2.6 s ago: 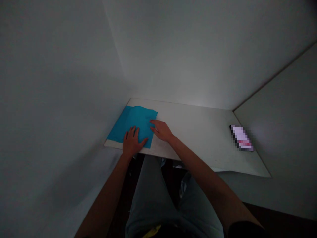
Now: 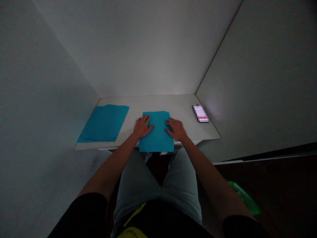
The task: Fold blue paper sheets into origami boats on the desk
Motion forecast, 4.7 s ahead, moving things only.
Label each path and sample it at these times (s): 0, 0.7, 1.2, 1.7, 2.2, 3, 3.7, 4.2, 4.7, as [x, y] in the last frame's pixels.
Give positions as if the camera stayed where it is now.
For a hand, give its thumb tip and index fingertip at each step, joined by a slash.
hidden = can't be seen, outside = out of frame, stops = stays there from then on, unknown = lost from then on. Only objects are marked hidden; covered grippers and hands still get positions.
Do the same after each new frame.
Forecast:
blue paper sheet: [157, 130] [158, 130] [158, 133] [157, 134] [155, 125] [155, 126] [154, 126] [153, 125] [151, 124]
left hand: [153, 124]/[150, 116] [154, 126]/[150, 117] [152, 136]/[152, 126] [141, 145]/[148, 137] [142, 130]/[140, 134] [151, 134]/[152, 126] [145, 132]/[151, 128] [149, 134]/[150, 129] [149, 134]/[149, 131]
right hand: [166, 129]/[165, 125] [166, 120]/[165, 115] [172, 155]/[167, 128] [172, 148]/[165, 134] [167, 130]/[168, 128] [156, 132]/[153, 124] [158, 147]/[159, 129] [158, 136]/[158, 133] [159, 134]/[159, 132]

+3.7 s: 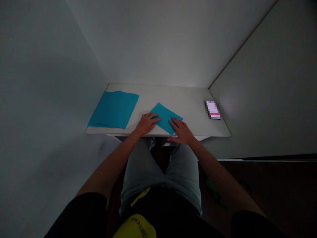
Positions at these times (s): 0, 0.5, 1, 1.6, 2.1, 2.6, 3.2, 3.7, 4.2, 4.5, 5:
blue paper sheet: [165, 118] [163, 117] [162, 115] [161, 115] [169, 117] [164, 118] [161, 119] [161, 121] [160, 123] [164, 124] [164, 123]
left hand: [155, 122]/[161, 119] [159, 125]/[160, 120] [159, 125]/[159, 123] [158, 124]/[159, 124] [154, 116]/[151, 112] [154, 117]/[149, 108] [154, 116]/[151, 110] [156, 120]/[153, 110] [156, 120]/[151, 113] [161, 126]/[161, 116] [162, 127]/[163, 122]
right hand: [167, 138]/[168, 121] [168, 128]/[167, 125] [168, 126]/[168, 124] [168, 124]/[169, 125] [178, 113]/[179, 116] [174, 116]/[175, 111] [167, 124]/[165, 121] [169, 125]/[167, 125] [168, 125]/[166, 123] stops

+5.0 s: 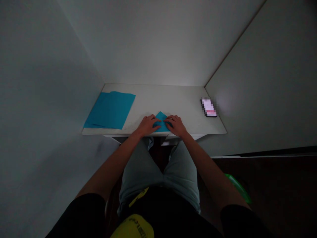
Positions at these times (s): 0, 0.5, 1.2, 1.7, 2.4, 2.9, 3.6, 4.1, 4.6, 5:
left hand: [159, 126]/[160, 122] [155, 133]/[156, 127] [154, 125]/[154, 125] [156, 125]/[160, 123] [158, 136]/[162, 128] [153, 128]/[154, 127] [152, 126]/[154, 121] [152, 131]/[154, 129] [150, 121]/[149, 117] [147, 119]/[147, 117]
right hand: [166, 124]/[163, 121] [165, 137]/[163, 124] [169, 125]/[166, 123] [169, 124]/[167, 121] [168, 135]/[170, 123] [177, 129]/[175, 129] [176, 121]/[172, 120] [176, 122]/[172, 120] [172, 123]/[171, 121] [172, 134]/[170, 127]

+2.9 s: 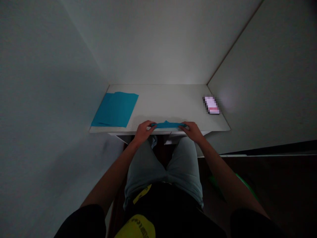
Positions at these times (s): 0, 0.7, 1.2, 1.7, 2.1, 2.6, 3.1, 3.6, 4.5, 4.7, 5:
blue paper sheet: [167, 124] [167, 121] [167, 123] [164, 122] [161, 122] [164, 123] [167, 124] [169, 121] [164, 115] [166, 110] [166, 96]
left hand: [155, 126]/[157, 125] [155, 124]/[157, 119] [154, 129]/[157, 127] [152, 120]/[151, 116] [150, 117]/[150, 116] [152, 121]/[150, 113] [155, 125]/[152, 119] [157, 124]/[155, 114] [154, 110]/[153, 109] [156, 106]/[154, 104] [158, 94]/[156, 95]
right hand: [179, 126]/[177, 127] [178, 118]/[174, 118] [178, 119]/[174, 118] [174, 121]/[173, 119] [174, 131]/[172, 125] [175, 121]/[176, 115] [177, 120]/[177, 116] [180, 113]/[181, 113] [174, 113]/[175, 112] [175, 106]/[176, 106] [172, 89]/[174, 90]

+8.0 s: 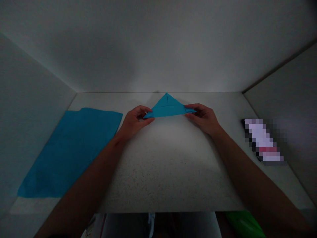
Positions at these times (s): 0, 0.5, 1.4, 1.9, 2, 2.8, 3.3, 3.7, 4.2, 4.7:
blue paper sheet: [167, 107] [168, 105] [174, 121] [171, 122] [171, 121] [169, 120] [172, 123] [174, 123] [173, 122] [177, 116]
left hand: [153, 120]/[150, 112] [150, 116]/[150, 111] [159, 128]/[161, 113] [160, 123]/[162, 112] [163, 122]/[163, 111] [156, 119]/[159, 114] [168, 132]/[168, 123] [163, 119]/[165, 115] [164, 121]/[166, 117] [167, 120]/[167, 106]
right hand: [185, 116]/[184, 108] [184, 116]/[185, 108] [184, 120]/[184, 108] [175, 124]/[175, 106] [176, 123]/[175, 108] [181, 118]/[174, 111] [181, 131]/[176, 121] [181, 119]/[182, 116] [179, 120]/[186, 118] [186, 111]/[190, 112]

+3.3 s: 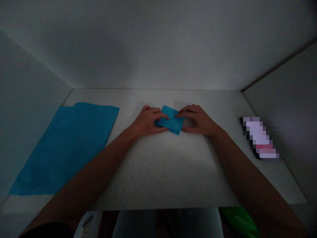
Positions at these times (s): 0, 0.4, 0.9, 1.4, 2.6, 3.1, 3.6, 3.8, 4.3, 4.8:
blue paper sheet: [171, 120] [173, 120] [172, 120] [176, 113] [177, 114] [174, 120] [171, 114] [170, 108] [171, 112] [174, 106]
left hand: [167, 129]/[167, 120] [162, 116]/[163, 112] [163, 118]/[165, 114] [166, 117]/[166, 103] [174, 127]/[175, 115] [175, 130]/[174, 109] [163, 115]/[168, 102] [158, 109]/[164, 105] [167, 114]/[166, 112] [160, 103]/[158, 110]
right hand: [180, 128]/[175, 118] [180, 116]/[181, 113] [178, 117]/[185, 116] [185, 107]/[189, 109] [176, 117]/[178, 102] [171, 126]/[171, 106] [178, 115]/[175, 106] [181, 111]/[177, 109] [176, 114]/[177, 113] [186, 106]/[187, 109]

